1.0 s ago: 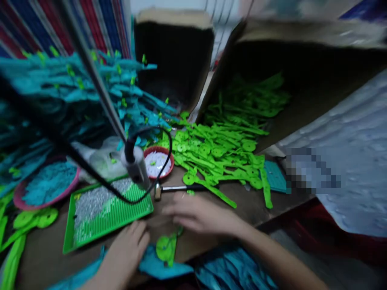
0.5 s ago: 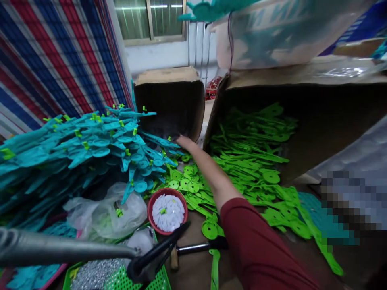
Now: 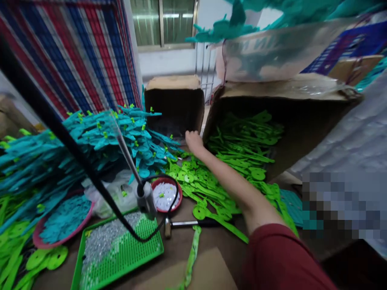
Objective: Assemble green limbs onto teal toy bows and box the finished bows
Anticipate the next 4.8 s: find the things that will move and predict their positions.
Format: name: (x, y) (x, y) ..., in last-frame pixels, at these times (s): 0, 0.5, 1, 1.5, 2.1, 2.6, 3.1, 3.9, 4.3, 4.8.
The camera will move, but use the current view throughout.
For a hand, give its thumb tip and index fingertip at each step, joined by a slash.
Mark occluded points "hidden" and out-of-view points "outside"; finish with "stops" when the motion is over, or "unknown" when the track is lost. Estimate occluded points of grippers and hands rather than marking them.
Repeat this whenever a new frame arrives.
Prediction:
translucent plastic blade insert: (180, 143) (280, 282) (194, 280) (197, 275) (197, 273) (195, 273) (196, 275) (198, 275) (197, 280) (194, 280)
green limb base half: (192, 256) (190, 269) (189, 272) (189, 267) (189, 266) (191, 264) (193, 260) (192, 264) (189, 276) (191, 275)
right hand: (188, 139)/(190, 136) outside/(246, 286) outside (199, 283)/(199, 274) (195, 276)/(196, 269) (192, 279)/(189, 275) outside/(187, 283) (200, 284)/(199, 260) (194, 278)/(195, 253) outside/(192, 263)

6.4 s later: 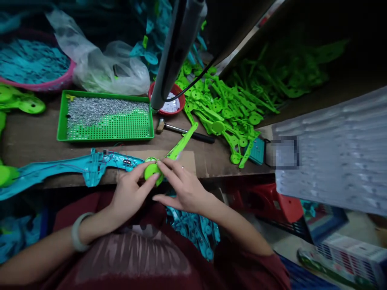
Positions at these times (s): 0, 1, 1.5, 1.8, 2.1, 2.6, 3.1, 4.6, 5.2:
translucent plastic blade insert: hidden (176, 139) (176, 139) (176, 139) (174, 145) (171, 154) (180, 154) (190, 153) (183, 153)
green limb cover with round hub: (174, 153) (171, 147) (170, 146) (169, 145) (170, 145) (167, 149) (174, 152) (189, 147) (180, 148)
left hand: (159, 173)/(158, 163) (153, 177)/(152, 161) (152, 177)/(154, 162) (150, 177)/(154, 165) (153, 177)/(154, 158) (154, 178)/(155, 166) (149, 179)/(153, 171) (186, 153)/(182, 155) (177, 161)/(174, 164)
right hand: (159, 187)/(154, 164) (150, 169)/(153, 159) (150, 168)/(154, 156) (150, 169)/(154, 157) (151, 167)/(157, 156) (179, 146)/(183, 140) (188, 136)/(187, 142) (196, 131)/(185, 133) (194, 135)/(187, 136)

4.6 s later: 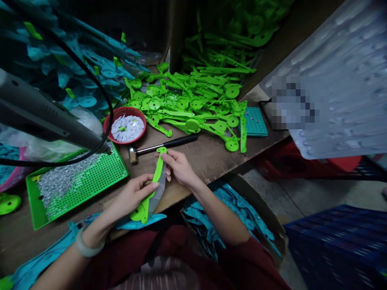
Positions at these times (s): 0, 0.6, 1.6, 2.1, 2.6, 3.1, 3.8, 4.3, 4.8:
translucent plastic blade insert: (160, 187) (155, 189) (146, 201) stops
green limb cover with round hub: (155, 182) (157, 185) (146, 204) stops
bunch of small teal plastic tabs: hidden hidden hidden hidden hidden outside outside (55, 174) (37, 238)
left hand: (161, 184)/(164, 181) (157, 195)/(160, 195) (4, 200)/(28, 188) outside/(3, 177) unknown
right hand: (161, 154)/(155, 158) (161, 159)/(158, 160) (156, 176)/(170, 162) (62, 240)/(39, 241) unknown

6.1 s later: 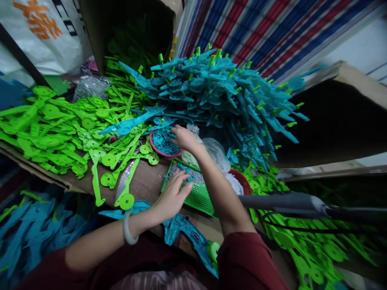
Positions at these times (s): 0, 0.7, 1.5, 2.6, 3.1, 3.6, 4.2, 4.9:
left hand: (191, 182)/(192, 176) (163, 138)/(167, 136) (165, 136)/(165, 138) (163, 137)/(164, 138) (163, 134)/(164, 133) (171, 191)/(173, 193) (174, 208)/(177, 210) (169, 199)/(172, 199)
right hand: (174, 140)/(171, 137) (172, 137)/(172, 135) (163, 147)/(164, 143) (197, 165)/(195, 167) (178, 138)/(172, 137) (193, 157)/(188, 157) (189, 179)/(187, 167) (183, 195)/(179, 183)

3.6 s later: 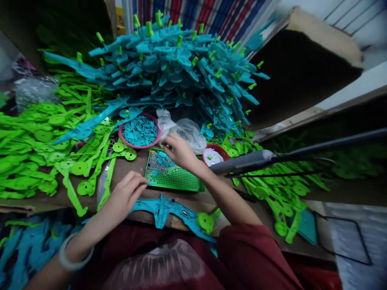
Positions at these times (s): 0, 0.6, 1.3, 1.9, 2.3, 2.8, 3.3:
green limb cover with round hub: (210, 219) (210, 219) (210, 219) (210, 219) (224, 217) (217, 212) (214, 206)
gray hanging electric screwdriver: (243, 163) (243, 163) (243, 163) (243, 163) (243, 163) (229, 143) (258, 158)
left hand: (144, 184)/(148, 185) (154, 198)/(157, 199) (146, 191)/(150, 190) (176, 208)/(177, 199) (209, 239)/(209, 222) (201, 234)/(207, 223) (195, 166)/(196, 165)
right hand: (164, 145)/(161, 145) (168, 166)/(165, 155) (165, 183)/(159, 173) (200, 192)/(195, 188) (257, 196)/(244, 183) (208, 160)/(212, 142) (226, 163)/(229, 157)

